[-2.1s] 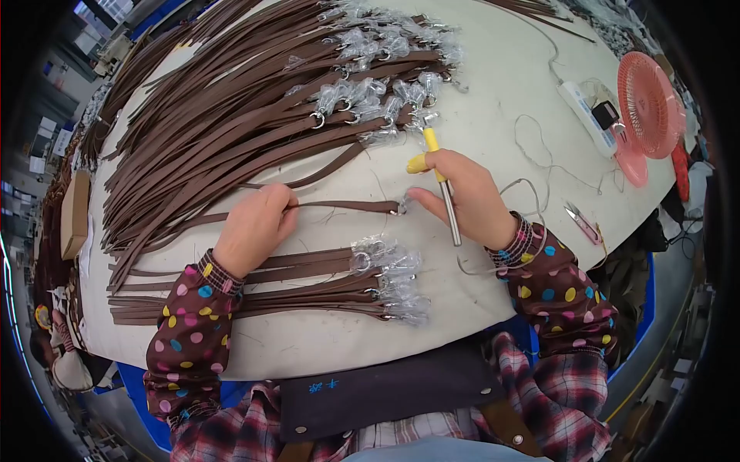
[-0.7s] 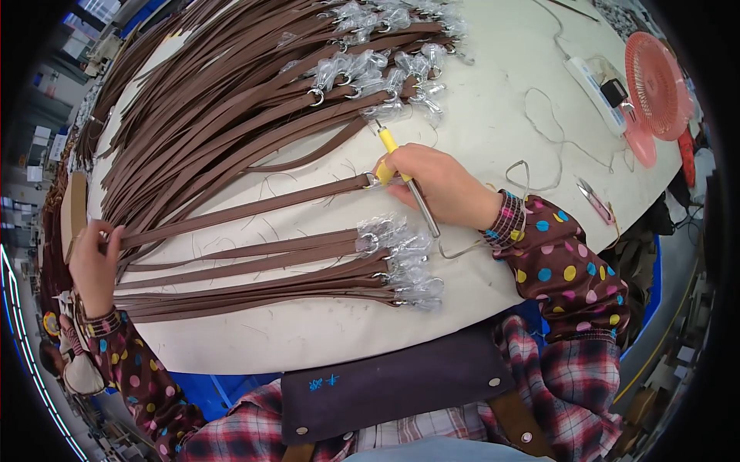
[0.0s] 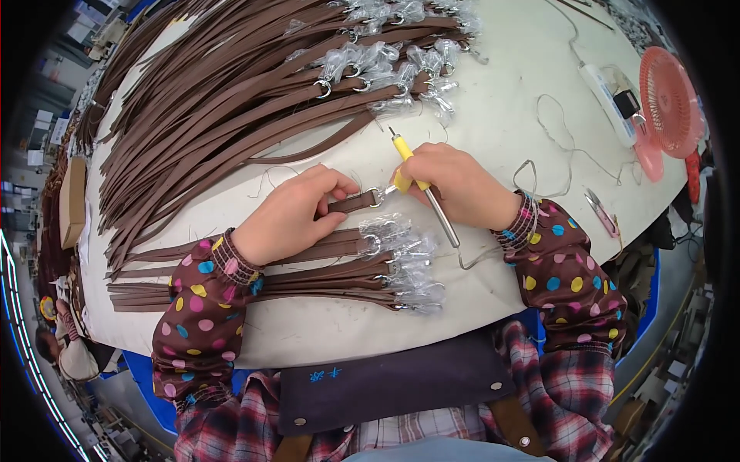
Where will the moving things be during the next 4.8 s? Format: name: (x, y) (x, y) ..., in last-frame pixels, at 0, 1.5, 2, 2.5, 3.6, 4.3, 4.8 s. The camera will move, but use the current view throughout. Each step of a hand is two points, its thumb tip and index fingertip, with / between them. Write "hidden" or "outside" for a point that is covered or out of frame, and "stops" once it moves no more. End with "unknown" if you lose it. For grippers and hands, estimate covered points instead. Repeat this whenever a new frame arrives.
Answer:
yellow and grey soldering iron: (424, 187) (421, 166) (419, 167) hidden (436, 158) (424, 161) (421, 161)
left hand: (343, 221)/(350, 193) (355, 198)/(344, 196) (355, 197)/(343, 195) (356, 197)/(344, 194) (364, 199)/(350, 190) (354, 182)/(346, 185) (355, 183)/(348, 186)
right hand: (415, 190)/(409, 182) (377, 189)/(391, 178) (377, 190)/(390, 179) unknown

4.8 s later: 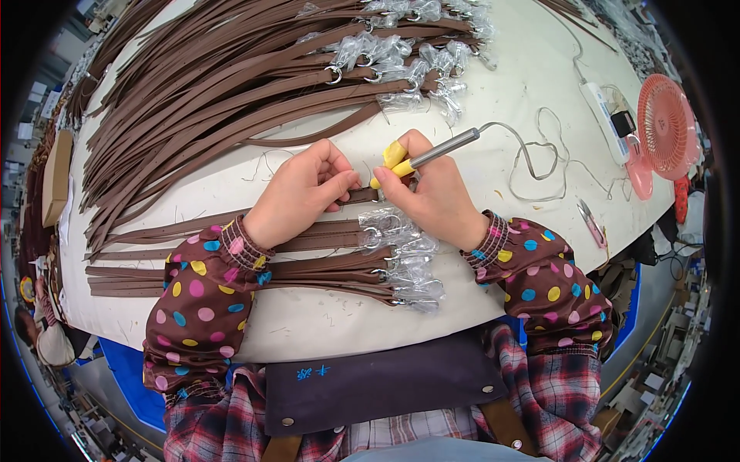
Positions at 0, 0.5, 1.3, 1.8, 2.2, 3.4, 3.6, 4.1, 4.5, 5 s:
yellow and grey soldering iron: (423, 158) (432, 158) (448, 157) (441, 156) (424, 164) (423, 164) (426, 162) (427, 172) (427, 180) (428, 190)
left hand: (353, 174)/(345, 177) (353, 174)/(345, 177) (346, 208)/(338, 189) (361, 203)/(355, 190) (355, 187)/(345, 188) (357, 188)/(347, 187) (355, 184)/(345, 187) (350, 177)/(343, 179) (351, 176)/(343, 179) (356, 206)/(341, 187)

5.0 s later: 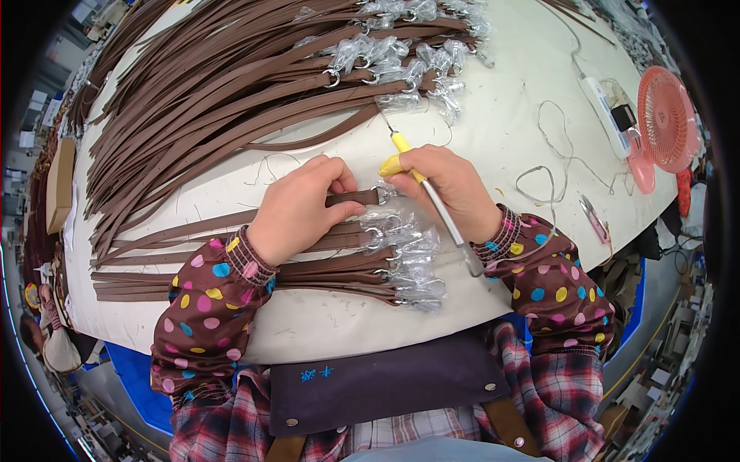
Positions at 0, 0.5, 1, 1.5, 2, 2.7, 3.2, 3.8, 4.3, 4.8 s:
yellow and grey soldering iron: (429, 191) (415, 214) (443, 171) (468, 132) (440, 155) (423, 161) (416, 179) (419, 180) (418, 175) (453, 143)
brown strap with metal clasp: (239, 218) (237, 242) (252, 230) stops
brown strap with metal clasp: (254, 146) (254, 146) (262, 170) (236, 95) (214, 194) (215, 152) (254, 208) (253, 214) (257, 209) (250, 214)
left hand: (359, 208)/(344, 189) (344, 230)/(338, 220) (332, 175)/(335, 159) (297, 100)/(301, 79) (241, 202)/(252, 176) (64, 192)/(63, 175) (160, 238)/(154, 233) (370, 199)/(363, 171) (377, 193)/(368, 179) (369, 178)/(359, 180)
right hand: (394, 184)/(395, 165) (390, 221)/(386, 208) (410, 176)/(413, 157) (429, 137)/(441, 107) (407, 144)/(399, 137) (395, 163)/(408, 146) (393, 189)/(402, 170) (397, 185)/(401, 170) (389, 178)/(398, 161) (407, 155)/(405, 143)

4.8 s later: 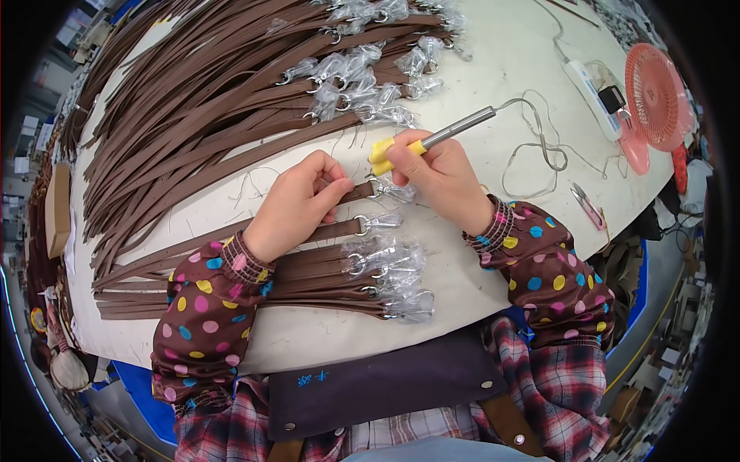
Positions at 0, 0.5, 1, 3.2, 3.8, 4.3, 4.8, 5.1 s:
yellow and grey soldering iron: (430, 141) (419, 153) (416, 154) (416, 149) (414, 149) (415, 150) (409, 194) (409, 189)
right hand: (384, 157)/(382, 145) (365, 178)/(391, 166) (365, 179)/(391, 167) (364, 170)/(391, 159) (365, 172)/(391, 158) (364, 171)/(391, 158) (382, 198)/(377, 175) (381, 195)/(375, 172)

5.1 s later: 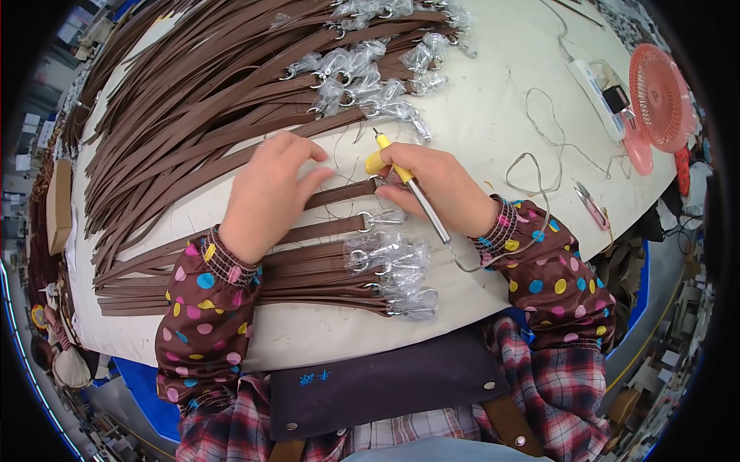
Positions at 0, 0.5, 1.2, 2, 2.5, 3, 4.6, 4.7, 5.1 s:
yellow and grey soldering iron: (413, 186) (418, 187) (432, 146) (417, 159) (415, 160) (413, 160) hidden (414, 157) (429, 191)
left hand: (319, 167)/(306, 155) (343, 211)/(335, 194) (358, 205)/(347, 195) (349, 188)/(338, 190) stops
right hand: (384, 192)/(379, 168) (386, 176)/(379, 158) (376, 168)/(391, 162) (364, 188)/(381, 177) stops

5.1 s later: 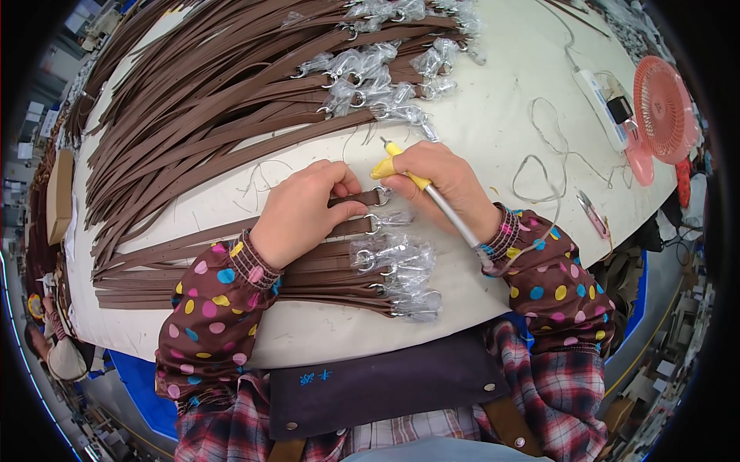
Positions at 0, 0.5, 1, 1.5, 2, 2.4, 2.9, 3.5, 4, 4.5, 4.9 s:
yellow and grey soldering iron: (434, 194) (427, 195) (440, 184) (577, 172) (420, 171) (514, 140) (556, 108) (594, 112) (623, 101) (638, 117) (614, 129)
bundle of brown straps with clasps: (277, 277) (277, 277) (250, 270) (243, 230) (223, 239) (237, 219) (241, 155) (304, 132) (250, 144) (360, 147) (313, 141)
left hand: (359, 210)/(348, 194) (316, 215)/(308, 180) (302, 281)/(322, 229) (293, 206)/(320, 174) (354, 163)/(363, 131) (295, 200)/(285, 160) (111, 238)/(106, 219) (317, 149)/(304, 97) (125, 230)/(121, 219) (371, 235)/(329, 117) (300, 170)/(297, 127)
right hand: (387, 186)/(389, 166) (383, 196)/(382, 181) (402, 175)/(404, 157) (552, 123)/(526, 104) (386, 192)/(382, 113) (484, 140)/(481, 95) (514, 93)/(524, 67) (551, 90)/(567, 62) (584, 78)/(584, 62) (607, 89)/(619, 67) (585, 104)/(594, 80)

